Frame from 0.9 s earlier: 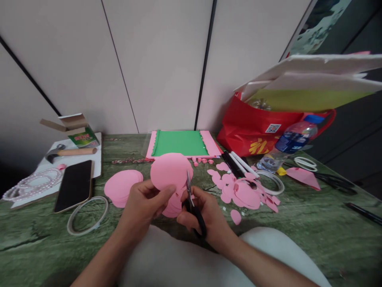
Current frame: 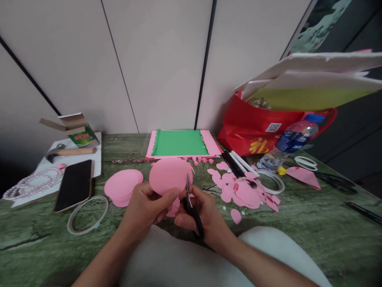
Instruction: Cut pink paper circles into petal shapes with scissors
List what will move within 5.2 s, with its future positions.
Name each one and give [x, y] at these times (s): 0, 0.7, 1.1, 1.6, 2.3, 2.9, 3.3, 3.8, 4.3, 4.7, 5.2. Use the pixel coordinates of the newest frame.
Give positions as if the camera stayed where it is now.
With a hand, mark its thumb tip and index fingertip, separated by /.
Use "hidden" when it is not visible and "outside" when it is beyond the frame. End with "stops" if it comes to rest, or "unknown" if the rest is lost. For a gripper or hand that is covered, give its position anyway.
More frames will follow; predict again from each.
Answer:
left hand: [179, 191]/[168, 209] [178, 189]/[168, 207] [176, 188]/[170, 205] [176, 185]/[172, 206] [176, 186]/[169, 208] [176, 186]/[171, 208] [176, 185]/[172, 205] [174, 185]/[165, 203] [175, 188]/[170, 200] [175, 187]/[168, 197] [176, 184]/[171, 194]

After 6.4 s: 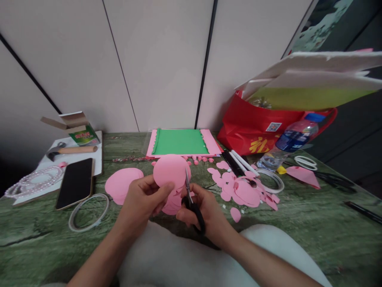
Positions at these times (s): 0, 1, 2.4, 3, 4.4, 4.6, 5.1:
left hand: [177, 184]/[167, 195] [179, 190]/[174, 198] [180, 188]/[178, 192] [177, 187]/[175, 192] [177, 185]/[169, 193] [175, 183]/[172, 190] [176, 187]/[171, 196]

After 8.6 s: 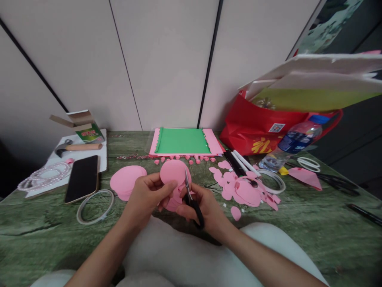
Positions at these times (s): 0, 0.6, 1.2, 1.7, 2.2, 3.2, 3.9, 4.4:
left hand: [179, 182]/[172, 192] [176, 179]/[170, 189] [180, 184]/[174, 193] [177, 181]/[170, 191] [174, 175]/[170, 185] [176, 181]/[169, 190] [180, 182]/[175, 193] [180, 185]/[174, 193]

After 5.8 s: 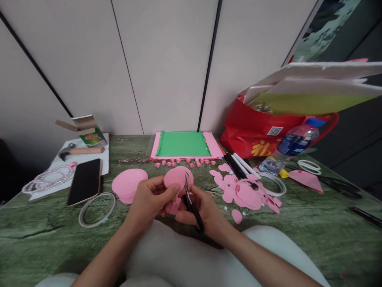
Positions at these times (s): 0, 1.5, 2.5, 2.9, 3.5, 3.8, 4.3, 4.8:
black-handled scissors: [190, 203] [190, 203] [188, 202] [187, 204] [189, 201] [190, 197] [198, 187] [238, 162]
pink paper circle: [177, 179] [179, 178] [176, 174] [174, 175] [176, 180] [175, 180] [177, 192] [166, 196]
left hand: [181, 185]/[176, 195] [185, 188]/[178, 203] [172, 177]/[171, 185] [176, 179]/[174, 195] [180, 184]/[171, 201] [176, 181]/[168, 199] [182, 197]/[177, 206] [144, 186]/[136, 179]
right hand: [173, 221]/[182, 200] [175, 220]/[181, 199] [176, 216]/[181, 207] [175, 220]/[181, 208] [175, 215]/[181, 203] [177, 203]/[181, 204] [183, 189]/[190, 183] [227, 159]/[231, 153]

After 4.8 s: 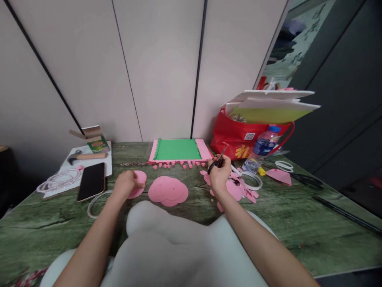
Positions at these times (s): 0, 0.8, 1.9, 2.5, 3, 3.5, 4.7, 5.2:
black-handled scissors: [218, 160] [192, 179] [195, 177] [192, 178] [194, 178] [189, 177] [180, 187] [182, 182]
pink paper circle: [138, 179] [136, 180] [155, 166] [159, 165] [157, 165] [164, 164] [162, 158] [165, 160]
left hand: [144, 185]/[137, 179] [136, 184]/[135, 186] [150, 170]/[149, 170] [152, 169]/[149, 170] [152, 170]/[150, 171] [158, 168]/[157, 171] [170, 172]/[171, 182] [174, 176]/[172, 188]
right hand: [210, 158]/[214, 154] [180, 181]/[187, 175] [183, 176]/[188, 174] [182, 176]/[186, 174] [182, 176]/[186, 175] [179, 174]/[182, 174] [168, 193]/[172, 185] [171, 185]/[174, 185]

